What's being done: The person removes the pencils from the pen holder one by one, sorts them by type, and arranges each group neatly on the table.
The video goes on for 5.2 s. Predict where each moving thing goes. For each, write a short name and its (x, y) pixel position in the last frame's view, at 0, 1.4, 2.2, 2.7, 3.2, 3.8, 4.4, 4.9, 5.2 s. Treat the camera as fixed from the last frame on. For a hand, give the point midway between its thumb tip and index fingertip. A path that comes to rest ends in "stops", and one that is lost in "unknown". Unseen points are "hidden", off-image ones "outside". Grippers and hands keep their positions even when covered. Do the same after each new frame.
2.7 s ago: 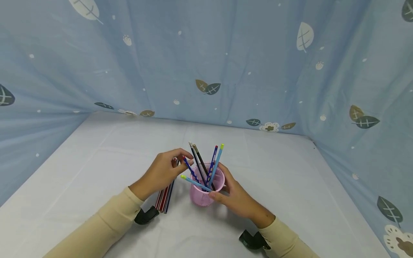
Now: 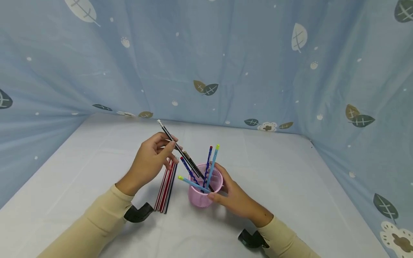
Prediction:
black and white striped pencil: (177, 147) (155, 133) (161, 147) (160, 159) (160, 170) (160, 176) (159, 180) (162, 179) (155, 177)
left hand: (174, 142) (150, 124) (160, 134) (164, 146) (163, 157) (163, 164) (164, 166) (168, 161) (183, 174)

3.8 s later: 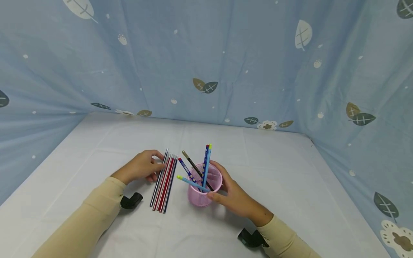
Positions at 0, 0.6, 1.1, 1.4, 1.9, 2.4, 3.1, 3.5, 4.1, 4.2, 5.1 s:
light blue pencil with yellow eraser: (194, 184) (194, 184) (194, 184) (194, 184) (194, 184) (194, 184) (193, 184) (193, 184) (205, 173) (213, 167) (243, 148)
left hand: (163, 164) (164, 166) (167, 161) (183, 175) (203, 189) (203, 187) (203, 189) (204, 188) (199, 186) stops
right hand: (206, 178) (206, 178) (206, 178) (206, 178) (206, 178) (209, 173) (185, 186) (187, 186) (205, 168) (213, 162) (247, 136)

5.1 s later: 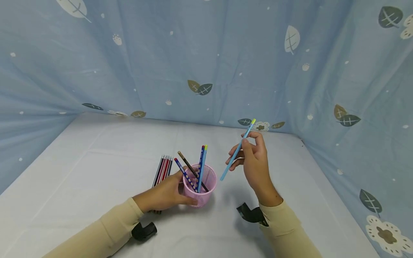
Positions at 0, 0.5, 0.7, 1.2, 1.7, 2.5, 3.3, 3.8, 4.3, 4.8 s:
light blue pencil with yellow eraser: (238, 149) (226, 164) (224, 169) (223, 179) stops
right hand: (242, 137) (226, 152) (223, 159) (220, 168) (220, 171) (220, 164) (197, 169) (186, 179) (185, 181) (185, 183)

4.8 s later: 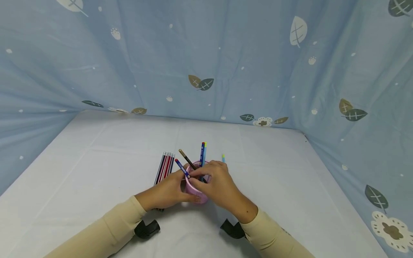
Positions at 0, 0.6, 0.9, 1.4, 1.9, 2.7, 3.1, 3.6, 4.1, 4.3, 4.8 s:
dark blue spotted pencil with red end: (187, 174) (198, 168) (212, 159) (240, 144) (246, 141) (234, 149) (231, 155) (229, 163) (229, 171) (229, 172) (228, 177)
right hand: (187, 181) (196, 172) (210, 159) (238, 146) (245, 137) (233, 137) (230, 143) (227, 151) (226, 159) (226, 161) (225, 163)

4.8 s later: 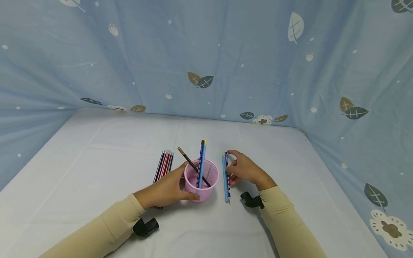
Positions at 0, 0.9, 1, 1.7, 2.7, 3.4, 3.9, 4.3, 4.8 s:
light blue pencil with yellow eraser: (203, 164) (203, 164) (203, 164) (203, 164) (203, 164) (203, 164) (203, 165) (206, 165) (213, 158)
right hand: (225, 162) (222, 164) (221, 164) (217, 154) (198, 162) (199, 163) (201, 162) (204, 163) (213, 154)

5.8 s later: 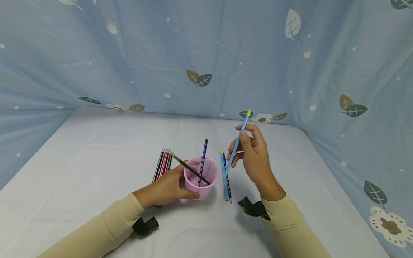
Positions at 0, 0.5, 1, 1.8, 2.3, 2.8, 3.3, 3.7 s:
light blue pencil with yellow eraser: (237, 144) (232, 152) (230, 162) (231, 173) stops
right hand: (237, 130) (231, 135) (227, 146) (226, 159) (225, 160) stops

